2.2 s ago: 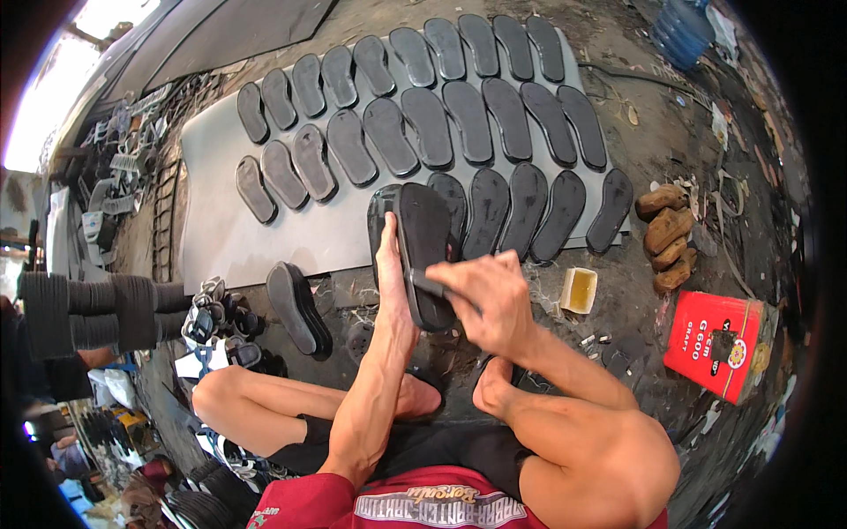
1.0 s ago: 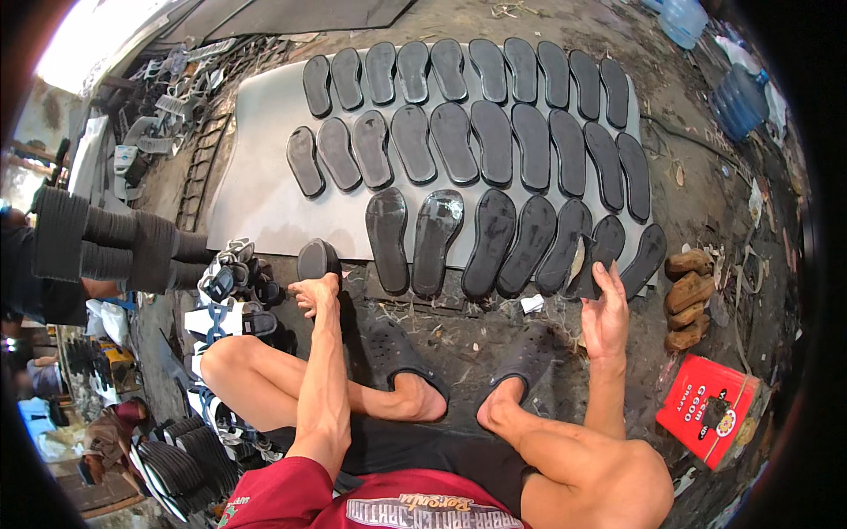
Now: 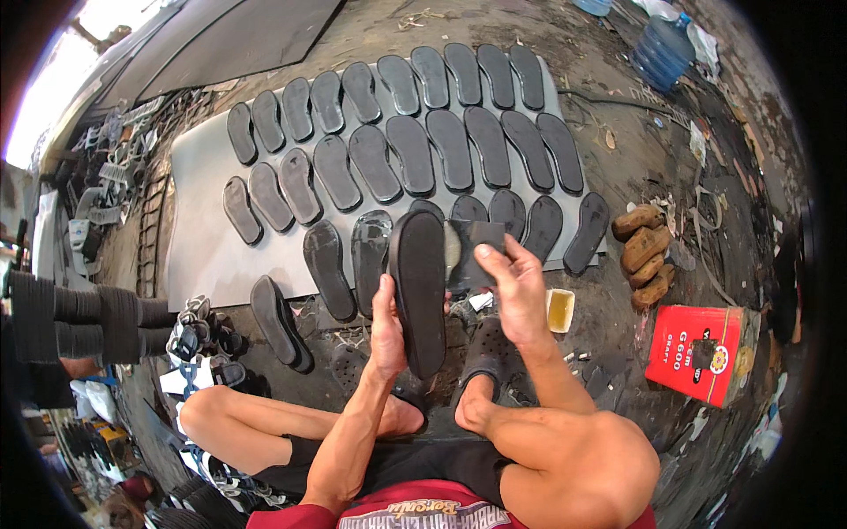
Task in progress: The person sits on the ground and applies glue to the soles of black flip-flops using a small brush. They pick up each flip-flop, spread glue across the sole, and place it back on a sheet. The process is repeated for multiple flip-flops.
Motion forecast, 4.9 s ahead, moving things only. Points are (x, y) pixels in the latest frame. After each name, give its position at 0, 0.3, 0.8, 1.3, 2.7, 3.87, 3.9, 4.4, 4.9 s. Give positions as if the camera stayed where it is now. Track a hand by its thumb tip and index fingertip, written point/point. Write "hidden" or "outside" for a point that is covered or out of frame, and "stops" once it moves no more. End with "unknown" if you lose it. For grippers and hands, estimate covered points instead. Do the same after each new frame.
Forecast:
black flip-flop sole: (421, 291) (436, 295) (431, 313) (428, 314) (413, 292) (263, 279) (266, 282) (296, 277) (296, 277)
flat black glue spreader: (474, 254) (478, 251) (451, 238) (454, 251) (438, 272) (510, 267) (509, 268) (517, 263) (520, 261)
left hand: (377, 275)/(431, 272) (408, 297)/(416, 256) (393, 288)/(433, 279) (378, 282)/(426, 280) (368, 252)/(408, 251) (248, 262)/(273, 246) (249, 267)/(272, 254) (262, 288)/(237, 292) (273, 329)/(253, 347)
right hand: (481, 248)/(472, 238) (477, 244)/(478, 239) (465, 257)/(450, 234) (471, 263)/(443, 248) (438, 270)/(433, 249) (526, 265)/(521, 246) (522, 266)/(516, 247) (523, 262)/(520, 246) (513, 264)/(516, 241)

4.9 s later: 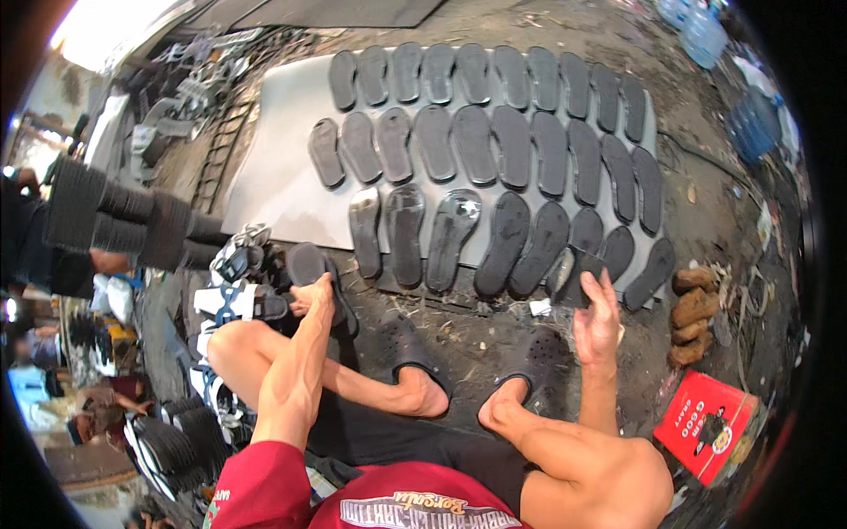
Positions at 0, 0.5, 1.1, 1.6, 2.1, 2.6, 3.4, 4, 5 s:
black flip-flop sole: (308, 266) (467, 274) (502, 287) (501, 304) (486, 294) (485, 296) (471, 263) (484, 280) (295, 237)
flat black glue spreader: (580, 276) (552, 256) (558, 242) (537, 233) (521, 269) (522, 256) (508, 286) (495, 255) (577, 277)
left hand: (309, 283)/(283, 297) (420, 243)/(466, 250) (488, 302)/(478, 245) (451, 269)/(494, 279) (429, 255)/(479, 265) (440, 250)/(484, 262) (414, 218)/(459, 230) (444, 226)/(483, 238) (285, 234)/(297, 229)
right hand: (575, 277)/(579, 256) (564, 250)/(556, 242) (555, 238)/(555, 226) (544, 253)/(537, 226) (529, 282)/(519, 257) (517, 272)/(511, 248) (509, 289)/(506, 266) (498, 272)/(493, 246) (587, 276)/(586, 259)

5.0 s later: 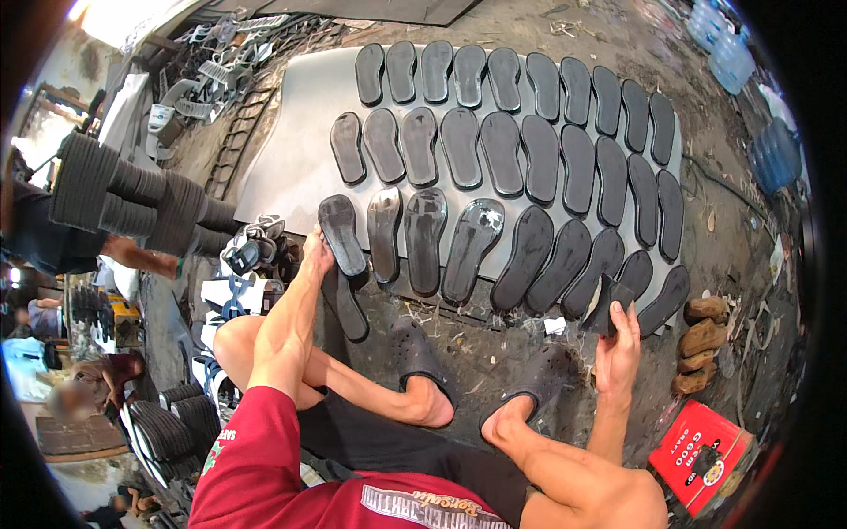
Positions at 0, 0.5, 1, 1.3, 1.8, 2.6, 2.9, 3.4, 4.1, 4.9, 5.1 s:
black flip-flop sole: (341, 234) (367, 234) stops
black flip-flop sole: (347, 304) (338, 296) (370, 230) (518, 298) (567, 325) (564, 328) (552, 337) (541, 327) (544, 328) (547, 315) (537, 326)
flat black glue spreader: (607, 305) (605, 300) (599, 296) (587, 286) (573, 287) (582, 275) (537, 293) (550, 298) (563, 263) (559, 257) (490, 297)
left hand: (320, 220)/(333, 217) (331, 280)/(314, 289) (350, 220)/(339, 213) (443, 243)/(486, 246) (513, 331)/(508, 264) (505, 306)/(507, 265) (482, 290)/(512, 289) (462, 276)/(505, 290) (489, 268)/(524, 284) (488, 257)/(528, 268) (488, 254)/(528, 262)
right hand: (618, 306)/(618, 288) (619, 302)/(618, 283) (609, 297)/(610, 280) (600, 286)/(597, 270) (576, 282)/(571, 277) (581, 288)/(584, 262) (551, 316)/(536, 296) (558, 307)/(555, 280) (561, 273)/(562, 252) (547, 266)/(550, 244) (521, 306)/(500, 287)

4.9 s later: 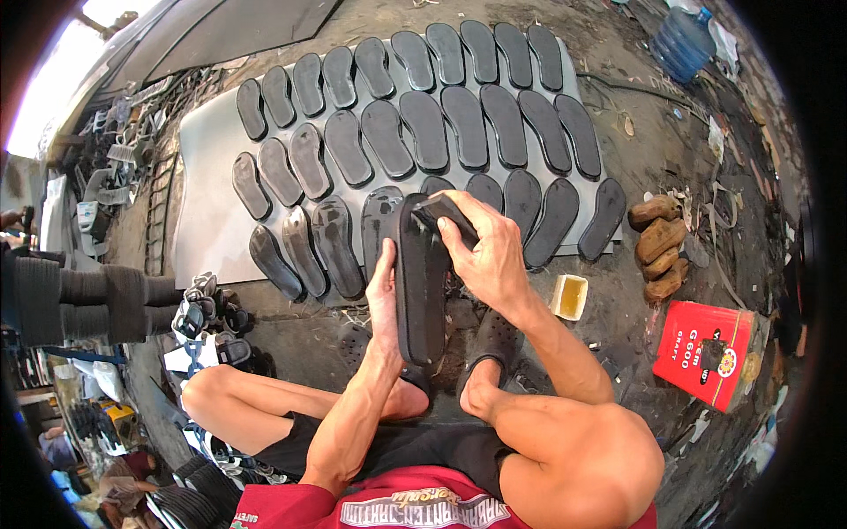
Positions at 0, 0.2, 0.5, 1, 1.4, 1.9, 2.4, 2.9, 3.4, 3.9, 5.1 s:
black flip-flop sole: (421, 280) (421, 295) (413, 269) (402, 266) (401, 264) (383, 260) (410, 266) (409, 265) (366, 268) (371, 253) (404, 271)
flat black glue spreader: (446, 218) (387, 281) (416, 263) (412, 291) (439, 247) (454, 252) (425, 253) (433, 249) (487, 272) (582, 265) (567, 332)
left hand: (382, 244)/(425, 239) (380, 241)/(424, 234) (376, 229)/(415, 227) (368, 228)/(404, 228) (367, 223)/(401, 223) (347, 222)/(387, 221) (376, 220)/(414, 221) (368, 221)/(399, 218) (322, 239)/(336, 225) (352, 238)/(376, 201) (371, 247)/(409, 226)
right hand: (437, 231)/(432, 209) (423, 278)/(390, 268) (430, 271)/(416, 248) (438, 300)/(410, 284) (441, 260)/(432, 235) (457, 261)/(450, 234) (424, 263)/(418, 233) (435, 262)/(426, 241) (495, 270)/(486, 252) (600, 267)/(595, 252) (563, 350)/(566, 328)

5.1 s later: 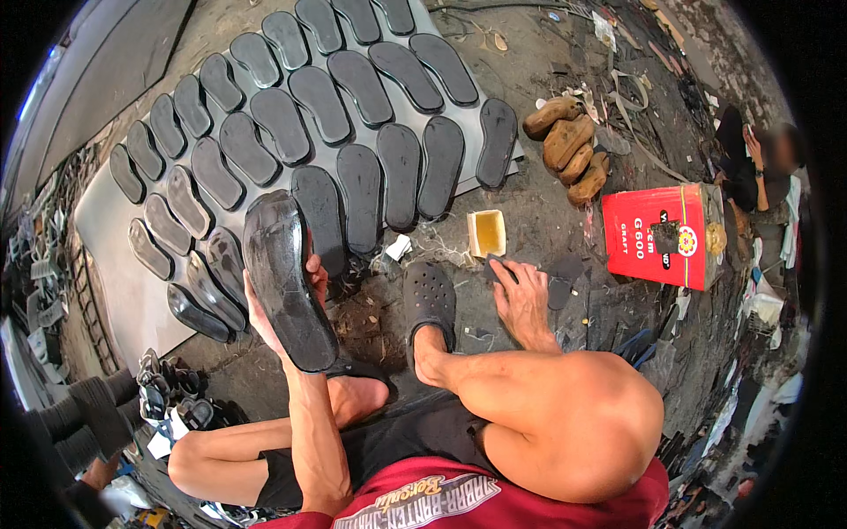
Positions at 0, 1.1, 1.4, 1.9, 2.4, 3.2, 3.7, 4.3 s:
black flip-flop sole: (287, 280) (326, 292) (333, 294) (358, 286) (260, 273) (173, 328) stops
flat black glue spreader: (498, 267) (392, 203) (387, 168) (357, 205) (404, 206) (433, 206) (470, 204) (520, 252)
left hand: (250, 269)/(280, 232) (281, 269)/(335, 244) (290, 267)/(342, 244) (299, 266)/(354, 249) (216, 270)/(243, 235) (141, 340)/(151, 329) (121, 300)/(114, 302) (126, 376)/(128, 364)
right hand: (501, 287)/(494, 264) (404, 212)/(382, 192) (398, 184)/(377, 160) (383, 215)/(350, 191) (411, 221)/(398, 198) (441, 206)/(439, 198) (479, 203)/(481, 186) (528, 261)/(530, 261)

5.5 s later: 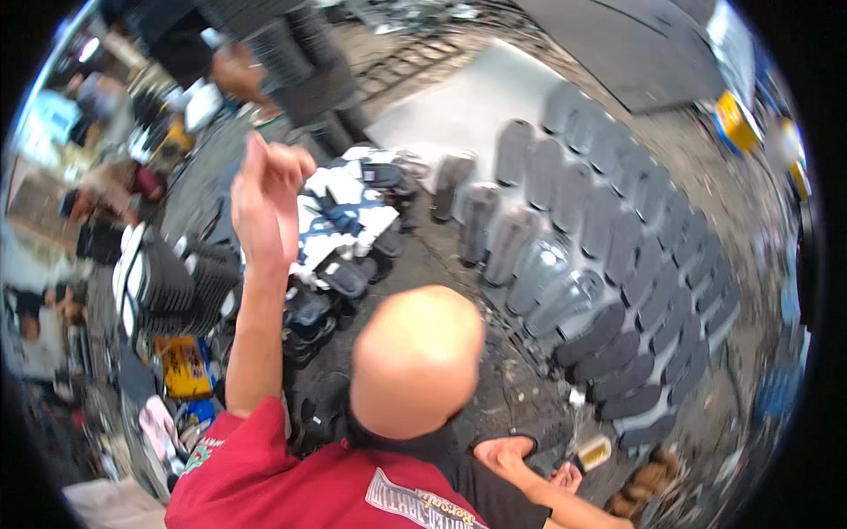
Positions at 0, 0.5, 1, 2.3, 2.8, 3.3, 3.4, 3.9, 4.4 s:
stack of black soles: hidden (253, 243) (233, 249) (211, 201) (341, 138) (450, 304) (442, 306) (453, 310) (448, 312)
left hand: (258, 161)/(285, 185) (237, 209)/(235, 216) (253, 263)/(251, 256) (231, 210)/(198, 219) (327, 191)/(296, 140) (405, 358)/(400, 301) (405, 354)/(396, 298) (394, 322)/(381, 269) (398, 291)/(386, 242)
right hand: (575, 471)/(575, 475) (513, 390)/(522, 389) (498, 392)/(507, 389) (488, 399)/(492, 389) (566, 430)/(575, 411) (589, 504)/(600, 477) (580, 514)/(590, 487) (594, 526)/(610, 498) outside/(603, 510)

